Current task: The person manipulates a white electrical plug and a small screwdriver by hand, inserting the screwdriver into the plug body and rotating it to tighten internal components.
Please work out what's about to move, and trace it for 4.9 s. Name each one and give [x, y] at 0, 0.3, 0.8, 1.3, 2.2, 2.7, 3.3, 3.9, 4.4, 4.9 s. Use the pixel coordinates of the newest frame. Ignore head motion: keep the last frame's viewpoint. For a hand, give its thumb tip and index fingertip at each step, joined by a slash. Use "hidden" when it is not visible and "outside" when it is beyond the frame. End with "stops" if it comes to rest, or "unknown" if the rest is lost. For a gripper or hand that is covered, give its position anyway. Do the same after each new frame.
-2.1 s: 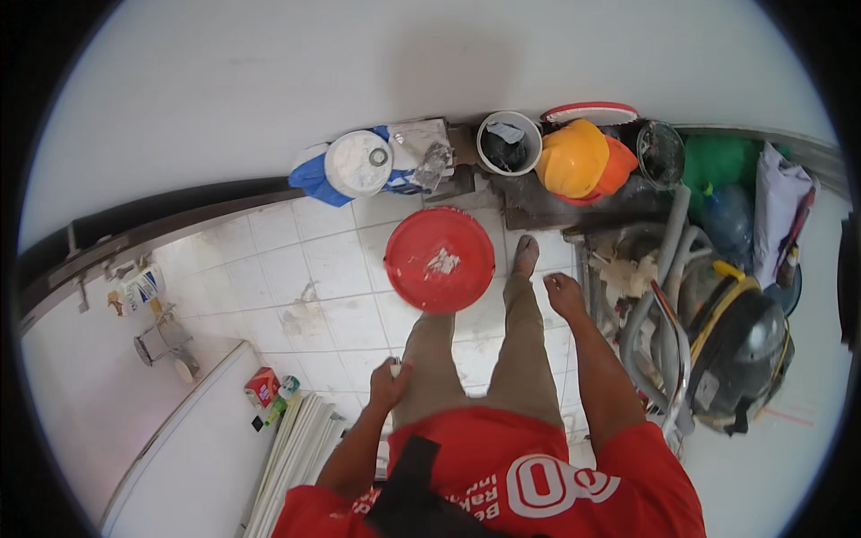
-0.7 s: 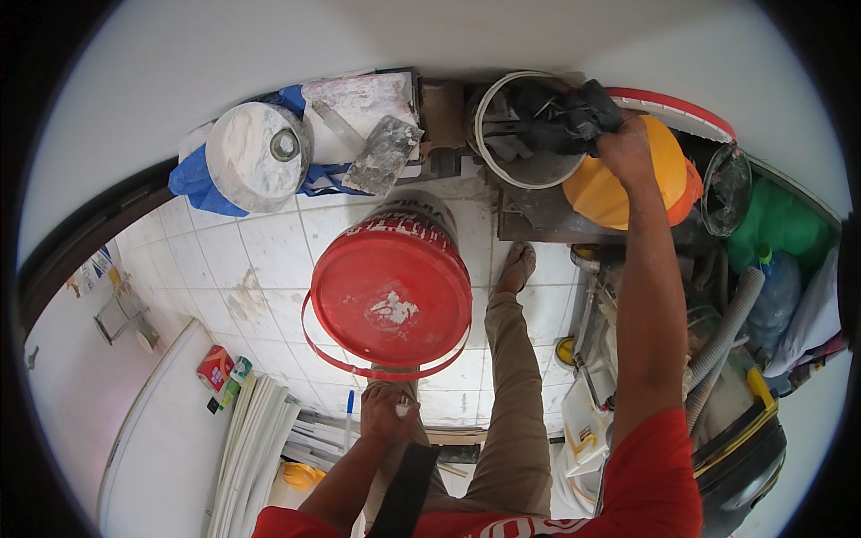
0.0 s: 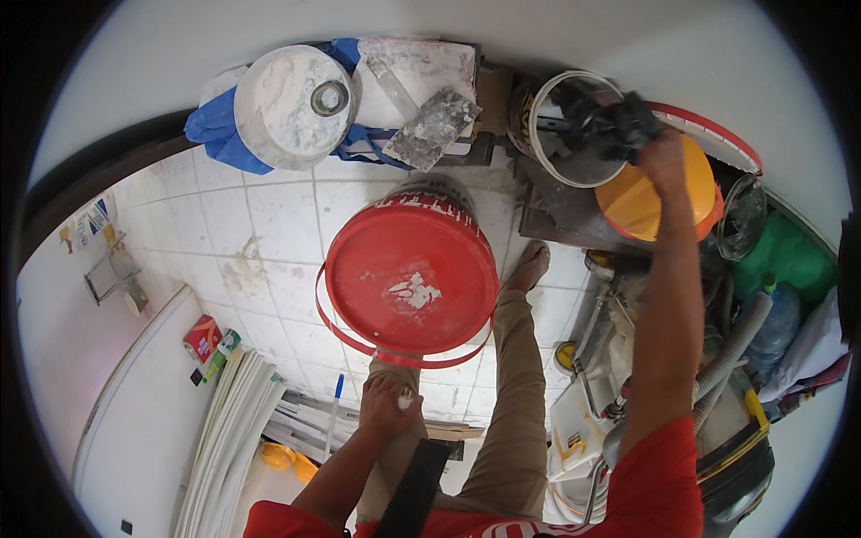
black plastic bag: [608, 124] [558, 129] [576, 139] stops
right hand: [637, 135]/[637, 128] [561, 163]/[560, 129] [613, 205]/[613, 180] unknown

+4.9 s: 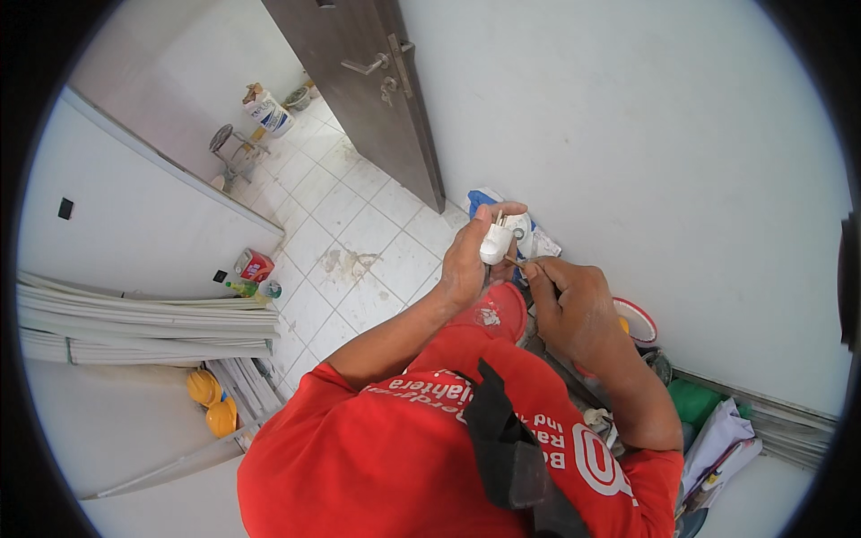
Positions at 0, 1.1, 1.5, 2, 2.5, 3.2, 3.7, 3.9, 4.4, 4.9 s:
white electrical plug: [495, 243] [495, 257] [498, 257] [506, 255] [515, 270] [512, 269] [513, 267] [514, 267] [512, 270] [509, 257]
small screwdriver: [523, 266] [514, 279] [514, 278] [527, 277] [534, 290] [523, 282] [532, 284] [530, 285] [525, 285] [554, 264]
left hand: [478, 202]/[524, 213] [485, 218]/[527, 232] [489, 220]/[530, 234] [497, 216]/[535, 238] [510, 237]/[534, 251] [508, 233]/[534, 248] [509, 228]/[536, 243] [512, 229]/[540, 247] [509, 233]/[539, 250] [505, 222]/[551, 234]
right hand: [533, 277]/[537, 285] [525, 309]/[522, 275] [533, 312]/[525, 271] [533, 286]/[534, 292] [539, 293]/[545, 312] [544, 311]/[539, 281] [539, 287]/[538, 305] [536, 292]/[537, 300] [542, 314]/[538, 281] [551, 278]/[558, 250]

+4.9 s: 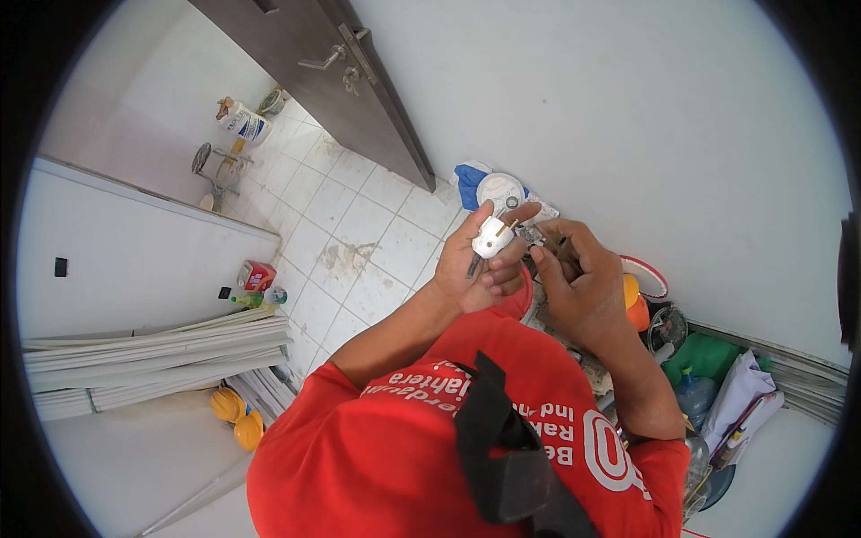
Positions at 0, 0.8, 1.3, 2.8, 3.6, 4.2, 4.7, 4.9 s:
white electrical plug: [492, 238] [547, 231] [535, 244] [529, 233] [599, 277] [597, 291] [590, 292] [590, 292]
small screwdriver: [541, 242] [588, 248] [569, 254] [569, 299] [621, 326] [615, 320] [610, 317] [609, 317]
left hand: [483, 201]/[535, 208] [504, 198]/[568, 209] [500, 219]/[543, 220] [529, 197]/[539, 226] [610, 254]/[594, 286] [608, 274]/[598, 294] [604, 300]/[596, 298] [607, 303]/[595, 298]
right hand: [538, 257]/[543, 226] [560, 249]/[559, 232] [552, 266]/[551, 249] [572, 304]/[564, 299] [621, 313]/[615, 344] [618, 312]/[605, 321] [612, 315]/[601, 311] [612, 321]/[604, 310]

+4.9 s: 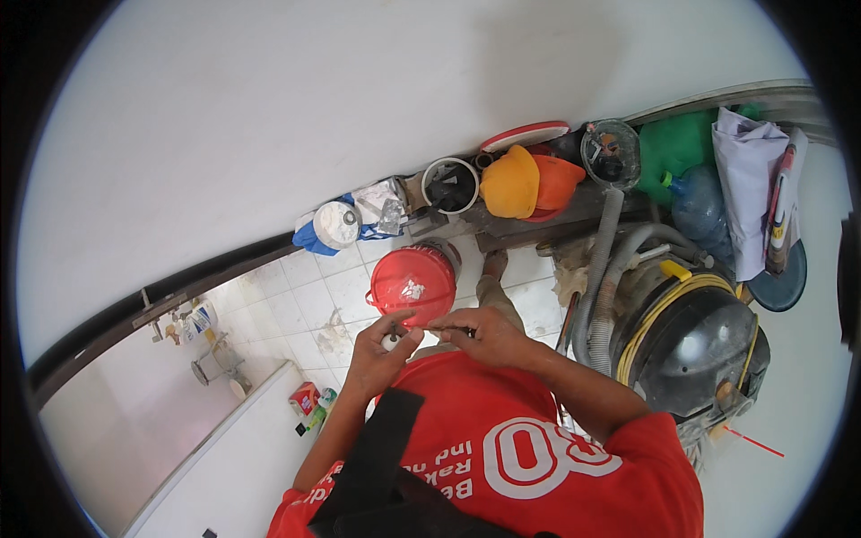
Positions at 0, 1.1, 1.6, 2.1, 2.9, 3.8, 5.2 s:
white electrical plug: [391, 342] [386, 332] [377, 322] [357, 352] [321, 405] [295, 431] hidden
small screwdriver: [444, 328] [465, 325] [438, 317] [409, 352] [337, 423] [300, 438] [300, 448]
left hand: [418, 333]/[415, 323] [415, 322]/[412, 328] [408, 309]/[408, 311] [384, 341]/[389, 343] [299, 392]/[326, 378] [275, 427]/[283, 413] [286, 461]/[300, 454]
right hand: [447, 334]/[435, 325] [447, 325]/[439, 330] [445, 319]/[440, 330] [422, 358]/[424, 355] [339, 429]/[340, 420] [300, 442]/[303, 436] [299, 452]/[312, 448]

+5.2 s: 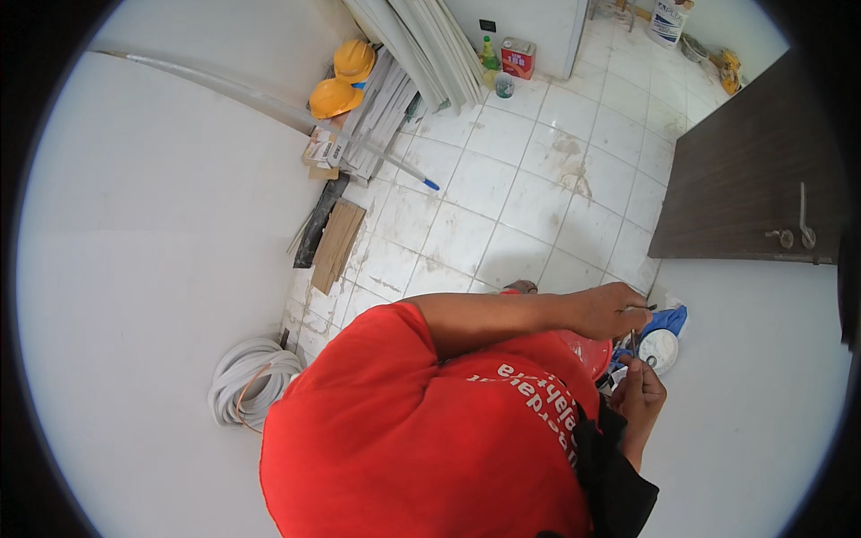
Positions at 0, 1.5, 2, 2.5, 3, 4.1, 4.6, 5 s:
white electrical plug: hidden [640, 353] [639, 375] [629, 396] [634, 401] [645, 371] [639, 366] [664, 376]
small screwdriver: [634, 346] [643, 378] [632, 396] [618, 421] [619, 422] [647, 387] [640, 389] [671, 425]
left hand: [648, 319]/[630, 333] [665, 351]/[644, 363] [662, 379]/[639, 384] [648, 403]/[625, 403] [655, 410]/[631, 410] [666, 380]/[642, 388] [661, 375]/[639, 383] [695, 364]/[676, 397]
right hand: [635, 360]/[619, 361] [651, 390]/[626, 385] [632, 407]/[613, 400] [617, 427]/[608, 419] [618, 426]/[611, 417] [619, 414]/[639, 403] [625, 411]/[642, 404] [664, 428]/[670, 418]

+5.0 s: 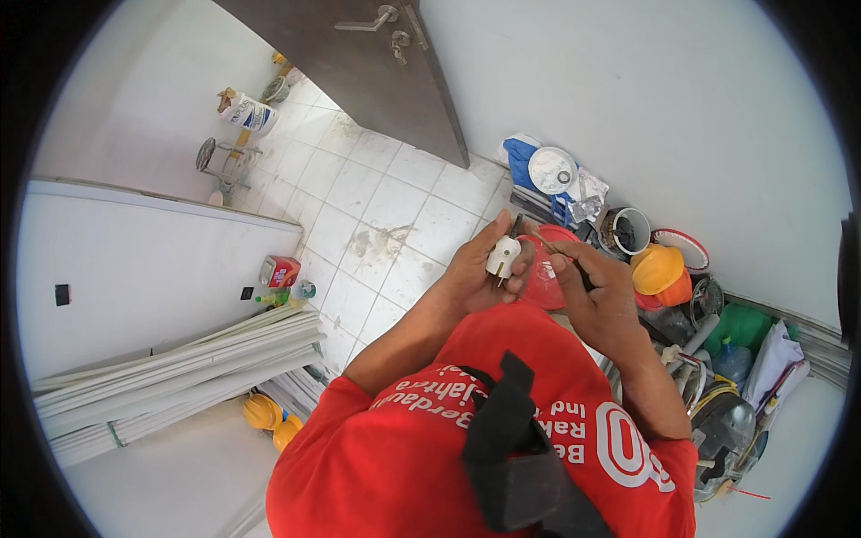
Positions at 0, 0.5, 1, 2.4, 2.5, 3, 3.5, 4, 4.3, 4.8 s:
white electrical plug: [503, 257] [489, 216] [451, 205] [500, 248] [501, 249] [489, 234] [438, 225] hidden hidden hidden
small screwdriver: [557, 252] [533, 253] [488, 233] [535, 264] [535, 265] [562, 229] [515, 214] [536, 195] [541, 188] [542, 191]
left hand: [495, 209]/[533, 233] [451, 173]/[492, 183] [405, 177]/[441, 175] [478, 225]/[518, 218] [482, 227]/[519, 219] [526, 240]/[529, 212] [476, 216]/[476, 197] outside outside outside
right hand: [557, 265]/[550, 252] [536, 265]/[528, 250] [494, 243]/[493, 228] [539, 271]/[531, 259] [540, 272]/[531, 260] [569, 243]/[547, 221] [515, 236]/[506, 209] [527, 212]/[523, 187] [539, 210]/[533, 186] [539, 210]/[534, 184]

